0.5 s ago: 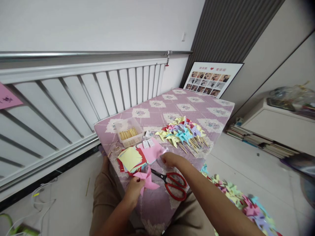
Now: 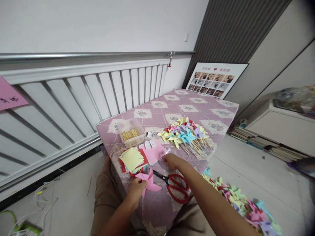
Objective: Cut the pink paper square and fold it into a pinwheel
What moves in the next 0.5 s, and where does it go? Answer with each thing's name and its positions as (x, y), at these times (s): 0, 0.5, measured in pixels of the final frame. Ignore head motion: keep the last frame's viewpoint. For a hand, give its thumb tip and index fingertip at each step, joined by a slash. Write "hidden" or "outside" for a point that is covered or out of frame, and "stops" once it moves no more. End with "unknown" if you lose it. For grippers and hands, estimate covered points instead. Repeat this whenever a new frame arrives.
pink paper pinwheel: (148, 181) (148, 174)
left hand: (148, 181)/(148, 181) (148, 172)/(147, 174)
right hand: (162, 162)/(161, 160) (166, 164)/(169, 168)

